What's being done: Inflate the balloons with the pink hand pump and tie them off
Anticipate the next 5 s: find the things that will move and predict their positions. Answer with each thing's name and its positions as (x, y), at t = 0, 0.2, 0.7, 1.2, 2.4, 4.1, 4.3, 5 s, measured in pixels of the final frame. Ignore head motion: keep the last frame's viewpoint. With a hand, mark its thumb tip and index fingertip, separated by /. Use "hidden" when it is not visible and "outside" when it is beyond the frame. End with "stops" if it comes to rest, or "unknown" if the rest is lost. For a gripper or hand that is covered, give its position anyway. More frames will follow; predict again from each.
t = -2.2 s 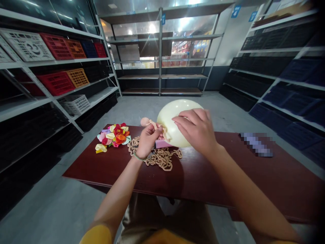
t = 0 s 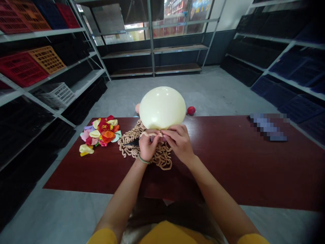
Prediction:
pale yellow balloon: (162, 108) (164, 109) (165, 108) (166, 109) (164, 109) (177, 110) (183, 106) (172, 124)
left hand: (159, 134)/(159, 135) (160, 134)/(160, 134) (162, 133)/(163, 133) (163, 133)/(162, 133) (162, 129)/(161, 134) (173, 139)/(172, 143) (175, 138)/(174, 140) (146, 117)/(148, 115)
right hand: (167, 135)/(162, 132) (168, 135)/(164, 134) (169, 133)/(165, 129) (169, 134)/(168, 134) (171, 132)/(168, 130) (182, 124)/(200, 108) (185, 122)/(205, 107) (184, 91)/(182, 88)

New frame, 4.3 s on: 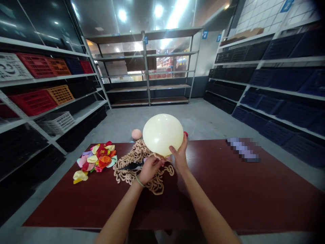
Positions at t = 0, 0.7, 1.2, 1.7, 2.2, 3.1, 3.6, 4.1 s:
pale yellow balloon: (163, 135) (155, 147) (155, 147) (155, 147) (155, 147) hidden hidden hidden
orange balloon: (105, 161) (105, 161) (105, 161) (105, 161) (109, 159) (160, 155) (142, 156) (129, 151)
pink hand pump: (140, 165) (140, 165) (140, 165) (140, 165) (140, 165) (140, 165) (152, 161) (152, 165)
left hand: (164, 160)/(164, 163) (141, 143)/(143, 141) (124, 155)/(127, 153) (95, 168)/(99, 166) (93, 167)/(97, 165) (158, 165)/(162, 168) (141, 154)/(144, 155) (129, 151)/(132, 146)
right hand: (170, 146)/(185, 134) (170, 122)/(169, 120) (143, 146)/(140, 146) (109, 163)/(106, 162) (113, 153)/(114, 153) (160, 148)/(160, 147) (159, 155)/(156, 151) (162, 170)/(156, 161)

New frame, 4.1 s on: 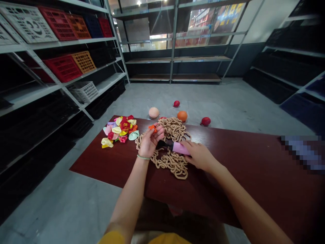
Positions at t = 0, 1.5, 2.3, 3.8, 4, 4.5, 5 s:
orange balloon: (153, 128) (151, 131) (126, 96) (127, 94) (133, 97) (132, 95) (154, 102)
left hand: (154, 128)/(156, 124) (155, 128)/(160, 128) (137, 104)/(142, 110) (139, 105)/(142, 110) (146, 108)/(149, 115) (143, 105)/(145, 111) (161, 114)/(163, 122)
right hand: (186, 154)/(181, 144) (182, 153)/(180, 140) (182, 151)/(182, 138) (179, 157)/(177, 142) (179, 156)/(178, 142) (178, 158)/(177, 143) (179, 155)/(180, 140)

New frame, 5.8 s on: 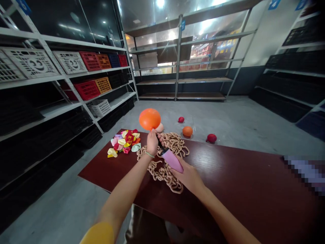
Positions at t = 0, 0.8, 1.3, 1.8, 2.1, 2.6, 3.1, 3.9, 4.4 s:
orange balloon: (150, 119) (147, 119) (152, 120) (133, 118) (156, 117) (142, 118) (131, 115) (130, 109) (155, 114)
left hand: (155, 127)/(156, 134) (151, 126)/(153, 132) (158, 130)/(161, 135) (147, 124)/(150, 128) (157, 130)/(159, 135) (152, 127)/(154, 132) (143, 120)/(145, 124) (147, 113)/(149, 117) (157, 122)/(159, 127)

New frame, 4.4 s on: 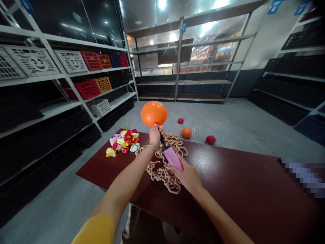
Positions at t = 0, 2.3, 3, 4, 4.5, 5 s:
orange balloon: (154, 114) (162, 116) (153, 115) (143, 123) (139, 128) hidden
pink hand pump: (171, 156) (171, 156) (173, 157) (168, 159) (173, 171) (171, 178)
left hand: (156, 122)/(158, 127) (160, 125)/(161, 130) (158, 125)/(159, 131) (152, 134)/(153, 138) (155, 138)/(154, 142) unknown
right hand: (172, 166)/(175, 154) (174, 166)/(176, 154) (175, 166)/(177, 154) (175, 171)/(174, 155) (182, 186)/(177, 167) (180, 195)/(171, 175)

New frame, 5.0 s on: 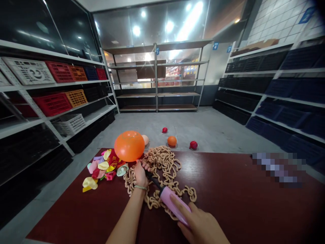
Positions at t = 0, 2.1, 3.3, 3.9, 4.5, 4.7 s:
pink hand pump: (170, 200) (164, 197) (156, 186) (155, 185) (158, 188) (159, 189)
right hand: (183, 219)/(170, 196) (177, 220)/(163, 195) (163, 200)/(157, 179) (161, 201)/(156, 182) (165, 206)/(158, 184) (166, 208)/(159, 186)

